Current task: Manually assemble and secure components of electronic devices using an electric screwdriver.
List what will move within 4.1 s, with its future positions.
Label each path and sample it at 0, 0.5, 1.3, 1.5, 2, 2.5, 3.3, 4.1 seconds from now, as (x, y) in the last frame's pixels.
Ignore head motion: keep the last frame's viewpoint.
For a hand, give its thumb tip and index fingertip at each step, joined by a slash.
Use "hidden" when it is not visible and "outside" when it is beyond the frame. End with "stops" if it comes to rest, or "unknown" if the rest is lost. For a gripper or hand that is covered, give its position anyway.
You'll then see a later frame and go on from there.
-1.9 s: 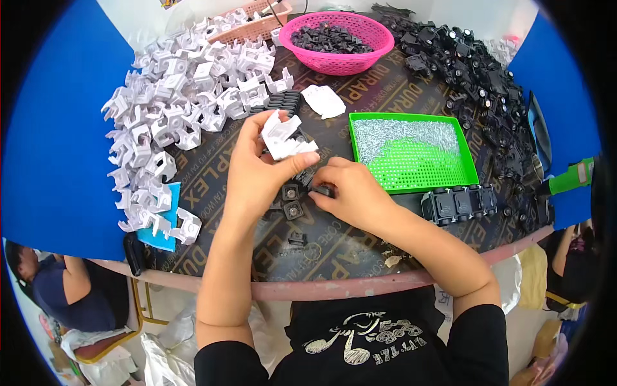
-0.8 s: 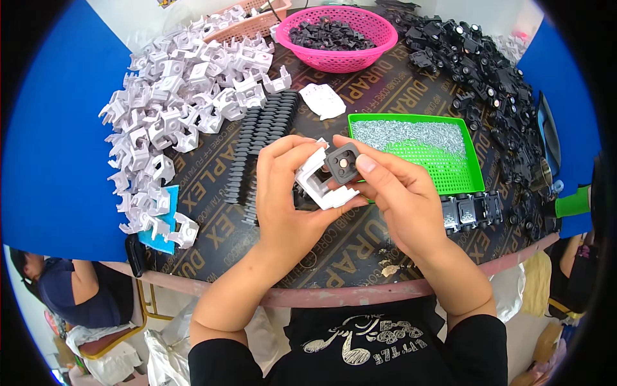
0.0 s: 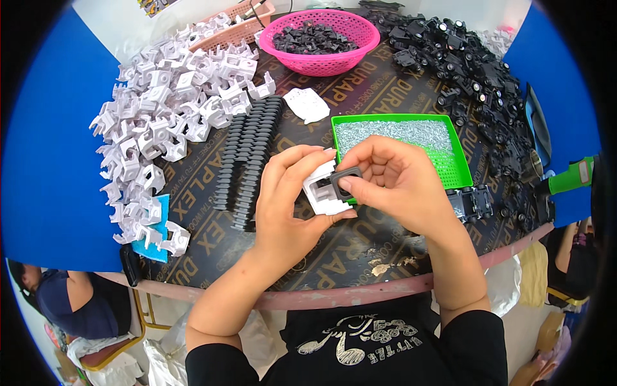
white plastic shell: (324, 189) (310, 170) (339, 190) (342, 194) (339, 203) (328, 188) (329, 192) (322, 195)
black square insert: (345, 182) (321, 166) hidden hidden hidden hidden hidden hidden
black wheeled chassis: hidden hidden (382, 182) (359, 167) (361, 174) (355, 165) (350, 176) (342, 176)
left hand: (349, 211)/(329, 153) (335, 196)/(301, 140) (362, 218)/(341, 160) (360, 219)/(338, 163) (358, 226)/(340, 162) (350, 205)/(330, 154) (347, 203)/(327, 148) (330, 198)/(312, 142)
right hand: (344, 181)/(343, 167) (392, 139)/(403, 109) (390, 184)/(378, 138) (356, 168)/(361, 134) (382, 213)/(358, 161) (362, 167)/(369, 164) (358, 183)/(366, 184) (347, 195)/(359, 197)

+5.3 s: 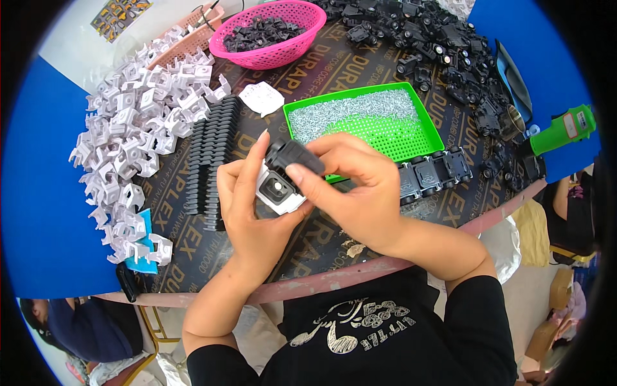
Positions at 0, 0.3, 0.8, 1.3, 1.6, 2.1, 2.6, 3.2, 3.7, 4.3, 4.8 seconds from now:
white plastic shell: (277, 190) (264, 177) hidden hidden hidden hidden hidden hidden hidden hidden hidden
black wheeled chassis: (294, 161) (274, 173) (476, 158) hidden hidden hidden hidden hidden hidden hidden hidden
white plastic shell: hidden hidden hidden hidden hidden (164, 172) (242, 152) (247, 162) (279, 185) (233, 151) (144, 160)
black square frame insert: hidden hidden hidden hidden hidden hidden (285, 175) (303, 150) (288, 174) (223, 154) (209, 154)
stack of black square inserts: hidden hidden (250, 180) (250, 180) (249, 169) (278, 193) (290, 180) stops
left hand: (306, 192)/(266, 135) (302, 192)/(241, 130) (371, 271)/(382, 223) (194, 159)/(182, 139) (170, 163)/(147, 157) (186, 181)/(168, 171) (254, 173)/(227, 136) (237, 155)/(237, 130) (301, 198)/(279, 144) (256, 163)/(219, 121) (142, 152)/(148, 149)
right hand: (298, 176)/(315, 179) (285, 199)/(302, 189) (477, 159)/(484, 159) (378, 207)/(369, 179) (275, 197)/(256, 183) (291, 206)/(283, 199) (294, 180)/(290, 162) (305, 149)/(313, 134) (294, 170)/(296, 157) (285, 174)/(277, 138) (275, 174)/(267, 153)

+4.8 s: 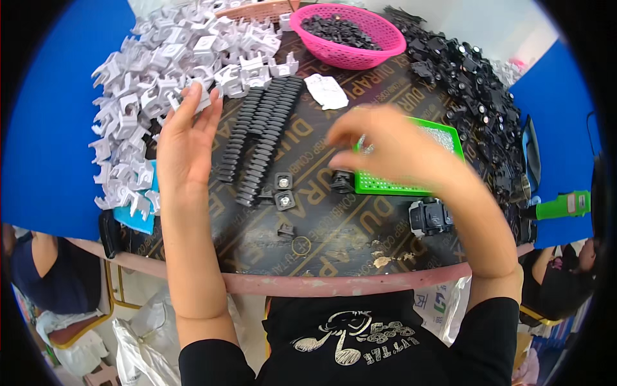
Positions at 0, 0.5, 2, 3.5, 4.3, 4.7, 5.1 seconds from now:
white plastic shell: (193, 98) (287, 114) (338, 152) (348, 155) (346, 170) (345, 172) (351, 164)
black square frame insert: (290, 120) (275, 113) (325, 149) (338, 154) (345, 170) (342, 175) hidden
black square insert: (284, 200) (347, 138) (352, 153) (361, 155) hidden hidden hidden
black wheeled chassis: hidden hidden (461, 118) (405, 154) (369, 166) (363, 162) (367, 172)
left hand: (197, 88)/(199, 90) (316, 142)/(290, 86) (360, 183)/(331, 124) (369, 186)/(350, 120) (380, 206)/(362, 126) (364, 184)/(362, 130) (353, 181)/(368, 159)
right hand: (340, 166)/(338, 143) (352, 149)/(363, 139) (458, 134)/(465, 115) (393, 201)/(404, 138) (372, 208)/(369, 149) (364, 197)/(377, 157) (370, 208)/(386, 165)

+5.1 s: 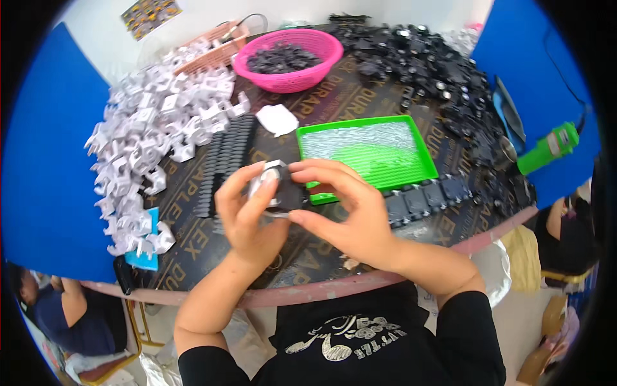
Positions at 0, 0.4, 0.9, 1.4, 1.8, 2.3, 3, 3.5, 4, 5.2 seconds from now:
white plastic shell: (268, 187) (434, 142) hidden hidden hidden hidden hidden hidden hidden hidden
black wheeled chassis: (287, 189) (449, 142) (457, 179) (461, 180) hidden hidden hidden hidden hidden hidden
white plastic shell: (155, 180) (155, 180) (155, 180) (155, 180) (152, 184) (167, 175) (185, 190) (230, 165) (276, 180) (277, 184)
black square frame insert: hidden hidden hidden hidden hidden hidden (284, 188) (297, 200) (303, 168) (296, 172)
left hand: (288, 199)/(271, 181) (335, 261)/(322, 207) (349, 276)/(355, 246) (327, 258)/(340, 232) (151, 182)/(141, 173) (163, 173)/(153, 163) (189, 199)/(185, 172) (212, 161)/(226, 153) (286, 202)/(272, 169) (302, 209)/(271, 155)
right hand: (294, 220)/(296, 180) (449, 154)/(457, 144) (458, 177)/(466, 179) (457, 175)/(469, 161) (296, 204)/(293, 198) (299, 200)/(296, 198) (291, 187)/(295, 179) (298, 209)/(300, 194) (304, 164)/(311, 157) (302, 169)/(305, 158)

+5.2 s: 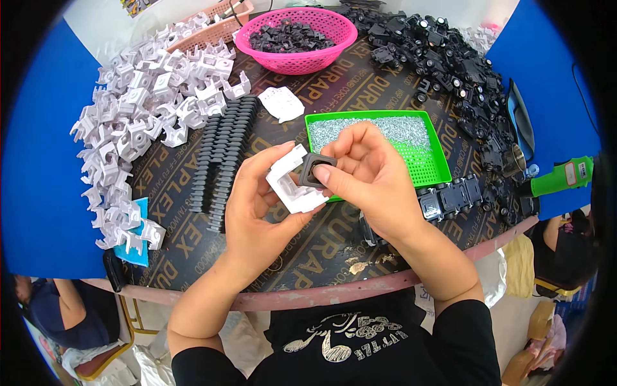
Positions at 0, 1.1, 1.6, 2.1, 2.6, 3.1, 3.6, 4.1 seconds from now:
white plastic shell: (292, 181) (156, 137) (190, 144) (187, 138) (218, 156) (244, 164) (283, 171) (298, 177)
black square frame insert: (317, 171) hidden (199, 130) (188, 130) (223, 143) (240, 155) (267, 167) (270, 177)
black square insert: (245, 203) (245, 203) hidden hidden hidden (316, 153) (304, 166) (310, 175)
left hand: (316, 210)/(286, 146) (170, 132)/(161, 118) (220, 148)/(206, 111) (221, 146)/(193, 113) (251, 169)/(226, 119) (270, 187)/(247, 127) (299, 197)/(269, 139) (300, 201)/(278, 155)
right hand: (325, 168)/(329, 155) (284, 230)/(270, 203) (260, 208)/(254, 201) (298, 195)/(287, 182) (293, 219)/(270, 208) (318, 176)/(305, 144) (319, 184)/(312, 146) (412, 135)/(418, 118)

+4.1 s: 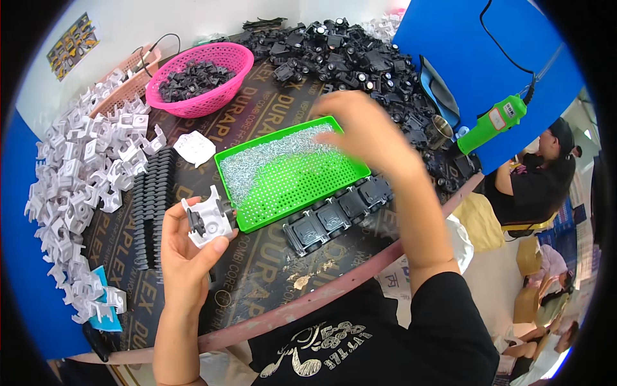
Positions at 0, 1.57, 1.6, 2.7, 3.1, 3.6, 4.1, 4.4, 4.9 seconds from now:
white plastic shell: (208, 218) (225, 223) (224, 224) (230, 237) (232, 239) (235, 247) (211, 232) (321, 144) hidden
black square frame insert: (195, 221) (220, 226) (220, 227) (229, 240) (230, 240) (229, 247) hidden hidden hidden
black wheeled chassis: hidden (246, 217) (251, 220) (253, 221) (251, 223) (244, 228) (236, 234) (338, 143) (392, 179)
left hand: (225, 237)/(199, 199) (251, 249)/(218, 193) (253, 251)/(220, 193) (250, 247)/(225, 199) (253, 250)/(225, 201) (252, 250)/(223, 203) (233, 243)/(209, 226) (262, 256)/(207, 204) (272, 280)/(261, 258)
right hand: (325, 143)/(327, 125) (263, 235)/(242, 183) (262, 236)/(243, 193) (256, 214)/(240, 226) (254, 216)/(236, 224) (246, 232)/(251, 198) (243, 261)/(243, 221) (348, 168)/(362, 171) (395, 174)/(409, 174)

